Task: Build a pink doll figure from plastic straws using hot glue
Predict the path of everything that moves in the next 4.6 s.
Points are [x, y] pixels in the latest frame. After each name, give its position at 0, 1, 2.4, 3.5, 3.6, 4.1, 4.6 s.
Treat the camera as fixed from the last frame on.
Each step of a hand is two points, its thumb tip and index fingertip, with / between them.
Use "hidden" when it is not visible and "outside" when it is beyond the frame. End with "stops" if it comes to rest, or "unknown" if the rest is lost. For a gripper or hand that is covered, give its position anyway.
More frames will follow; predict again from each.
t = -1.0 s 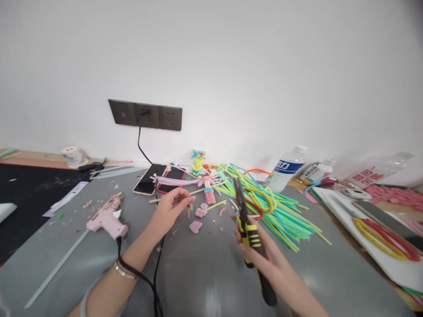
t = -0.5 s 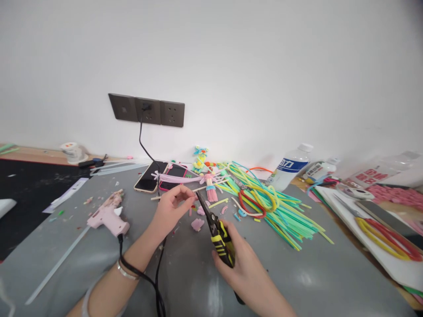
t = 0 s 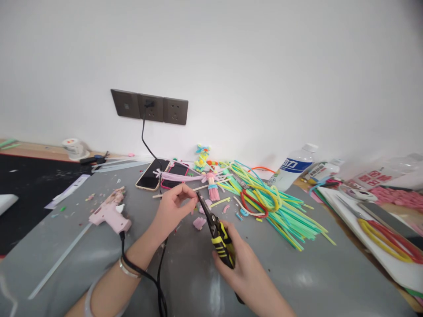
black and yellow pliers: [219, 238] [223, 240] [253, 239] stops
left hand: [198, 201]/[193, 201] [197, 200]/[194, 204] [184, 191]/[190, 193] [202, 207]/[205, 206] [203, 206]/[204, 207] [201, 205]/[201, 210] [207, 228]/[208, 234]
right hand: [218, 254]/[214, 229] [223, 260]/[214, 233] [228, 194]/[224, 195] [206, 201]/[206, 206] [206, 202]/[205, 206] [215, 191]/[216, 193] [216, 192]/[221, 197]

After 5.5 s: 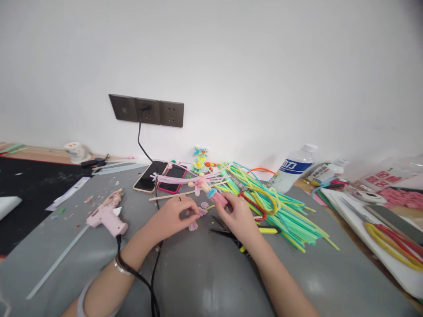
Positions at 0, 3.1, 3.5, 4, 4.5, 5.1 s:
pink hot glue gun: [106, 215] [210, 195] [254, 243] [245, 252] stops
pink doll figure with blue belt: [211, 192] [194, 220] [209, 234] stops
left hand: [197, 215]/[198, 218] [197, 223]/[203, 215] [198, 219]/[205, 213] stops
right hand: [214, 201]/[218, 209] [215, 208]/[209, 227] [256, 260]/[244, 273] [247, 266]/[236, 276] [244, 265]/[234, 271] [243, 266]/[235, 276]

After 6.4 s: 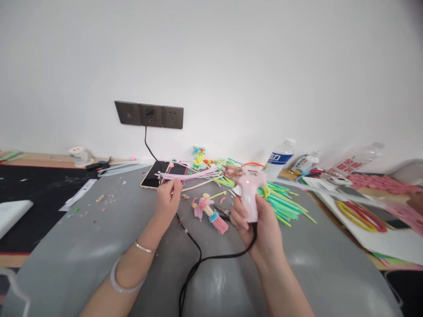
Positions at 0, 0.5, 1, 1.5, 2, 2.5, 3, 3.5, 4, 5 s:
pink hot glue gun: [248, 185] [117, 199] [123, 207] stops
pink doll figure with blue belt: [212, 216] [212, 216] [212, 216] [213, 215] [213, 215] [214, 214] [210, 209] [216, 215] [216, 217] [217, 224]
left hand: [184, 187]/[183, 200] [273, 312]/[249, 308] [202, 205]/[208, 209] [197, 200]/[205, 197] [201, 208]/[211, 203] [203, 207]/[209, 203] [207, 203]/[210, 200] [208, 201]/[209, 200] [211, 201]/[211, 199] [206, 217]/[213, 211]
right hand: [250, 189]/[244, 202] [131, 215]/[133, 182] unknown

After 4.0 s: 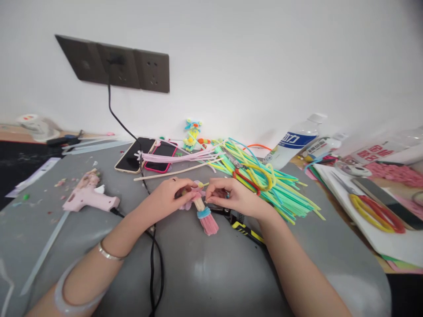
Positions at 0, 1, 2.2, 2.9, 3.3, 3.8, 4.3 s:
left hand: [198, 193]/[199, 189] [191, 211]/[201, 204] [193, 207]/[192, 205] stops
right hand: [205, 200]/[207, 204] [205, 196]/[209, 200] [200, 209]/[202, 212] [201, 208]/[210, 207] [201, 207]/[212, 206] [203, 207]/[211, 205] [210, 186]/[216, 195]

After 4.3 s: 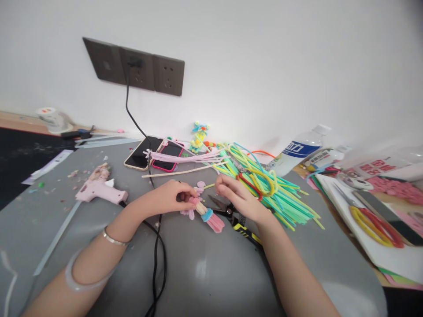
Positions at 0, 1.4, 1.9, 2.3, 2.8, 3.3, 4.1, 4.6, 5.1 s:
pink doll figure with blue belt: [206, 214] [206, 214] [207, 214] [207, 214] [206, 214] [207, 215] [206, 215] [205, 210] [207, 190]
left hand: [195, 205]/[198, 203] [194, 207]/[197, 203] [194, 206]/[197, 203] [193, 206]/[197, 203] [192, 205]/[197, 204] [192, 205]/[197, 204] [193, 206]/[198, 204] [195, 200]/[196, 199] [191, 185]/[193, 181]
right hand: [216, 187]/[221, 195] [210, 192]/[214, 201] [210, 192]/[217, 202] [210, 190]/[211, 197] [211, 190]/[214, 198] [212, 188]/[214, 196] [214, 191]/[223, 200] [215, 184]/[212, 186] [211, 197]/[202, 192]

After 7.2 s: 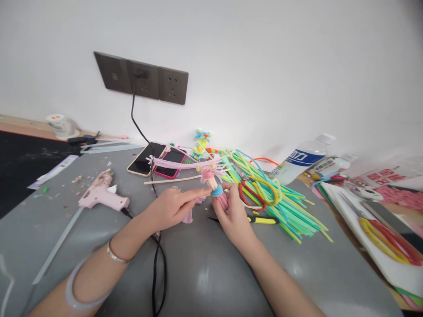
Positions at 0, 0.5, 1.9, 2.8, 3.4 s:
pink doll figure with blue belt: [215, 189] [216, 189] [217, 188] [218, 178] [197, 174]
left hand: [195, 198]/[210, 192] [195, 198]/[210, 193] [193, 195]/[207, 192] [196, 192]/[197, 188] [197, 188]/[197, 186]
right hand: [214, 199]/[218, 193] [215, 198]/[219, 193] [215, 193]/[218, 195] [214, 185]/[214, 182] [206, 189]/[201, 183]

